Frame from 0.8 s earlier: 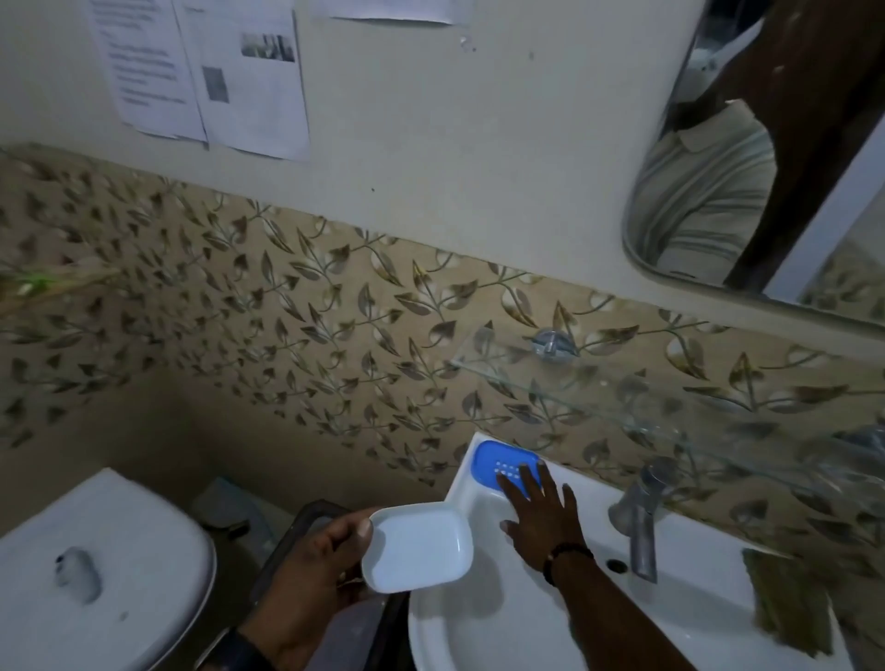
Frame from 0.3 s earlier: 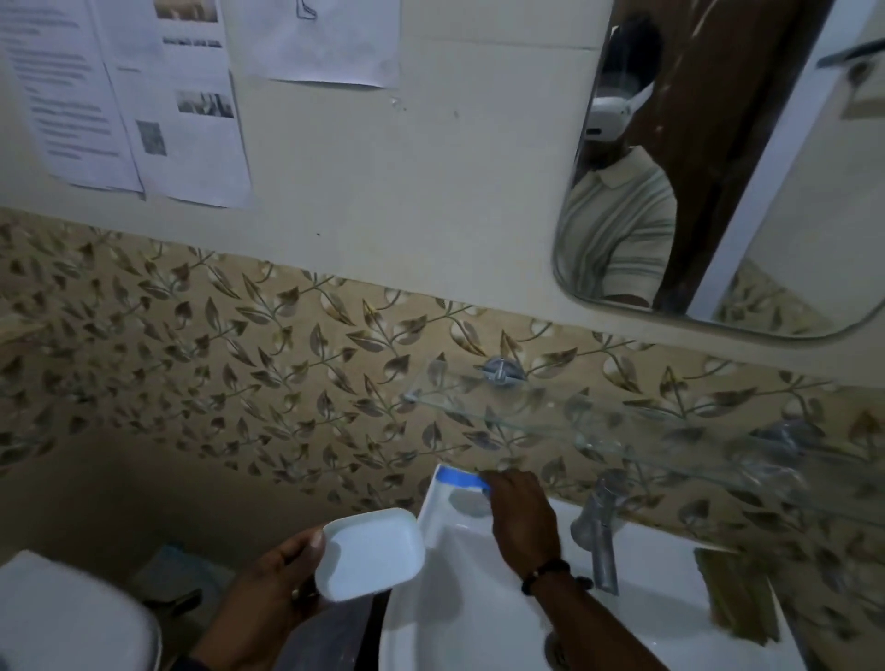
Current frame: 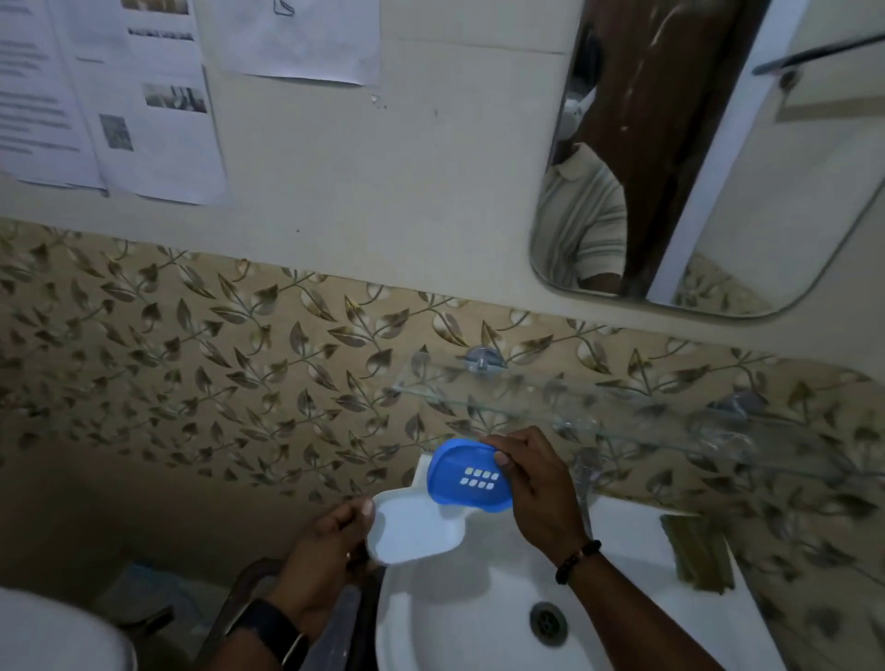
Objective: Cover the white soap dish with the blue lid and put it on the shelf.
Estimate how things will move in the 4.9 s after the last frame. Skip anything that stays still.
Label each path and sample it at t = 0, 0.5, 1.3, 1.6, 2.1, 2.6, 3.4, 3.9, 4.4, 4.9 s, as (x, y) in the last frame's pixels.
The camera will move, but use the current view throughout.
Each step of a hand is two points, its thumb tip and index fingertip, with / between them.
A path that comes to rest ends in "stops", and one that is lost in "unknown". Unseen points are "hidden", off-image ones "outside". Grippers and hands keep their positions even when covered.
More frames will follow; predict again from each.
white soap dish: (415, 526) (470, 521) (603, 493) (652, 487) (691, 493) (694, 491) (640, 372) (621, 394) stops
blue slotted lid: (470, 476) (515, 526) (626, 539) (659, 537) (700, 522) (699, 520) (640, 399) (619, 417) stops
left hand: (374, 509)/(391, 508) (469, 492)/(488, 489) (619, 530)/(604, 489) (648, 522)/(629, 463) (664, 521)/(691, 478) (657, 505)/(685, 457) (635, 397)/(635, 361) (618, 410)/(618, 373) (685, 494)/(720, 463) (714, 553)/(727, 505)
right hand: (503, 450)/(484, 437) (541, 478)/(529, 489) (663, 494)/(642, 491) (710, 505)/(682, 476) (733, 544)/(743, 479) (737, 537)/(747, 468) (650, 396)/(666, 353) (630, 411)/(640, 369) (693, 482)/(754, 435) (724, 546)/(760, 502)

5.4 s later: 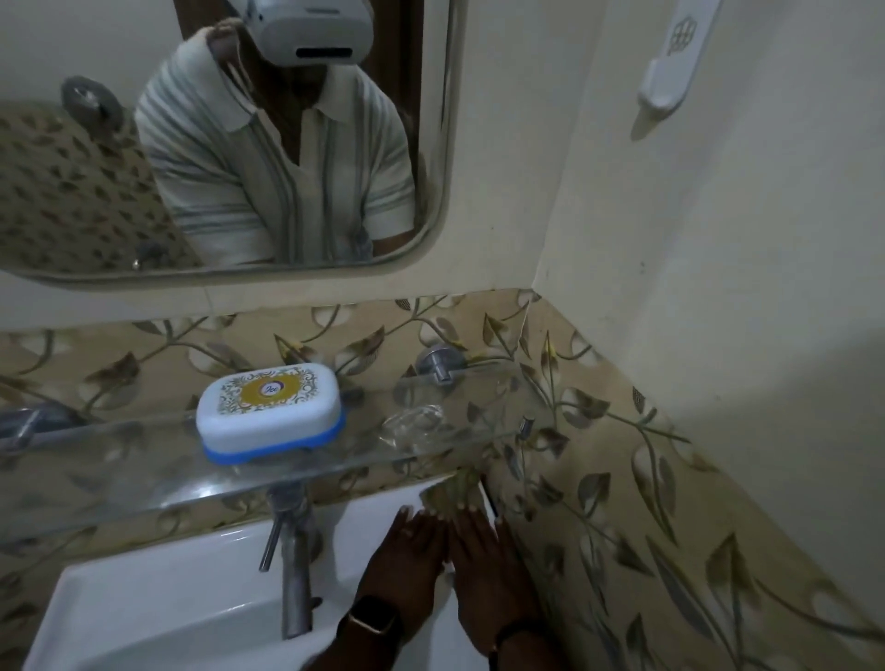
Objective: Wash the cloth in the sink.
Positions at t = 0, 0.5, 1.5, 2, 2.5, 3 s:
olive green cloth: (454, 495) (458, 513) outside outside outside outside
left hand: (426, 600)/(439, 549) (457, 618)/(444, 563) outside outside outside outside
right hand: (460, 605)/(456, 544) (453, 564)/(469, 598) outside outside outside outside

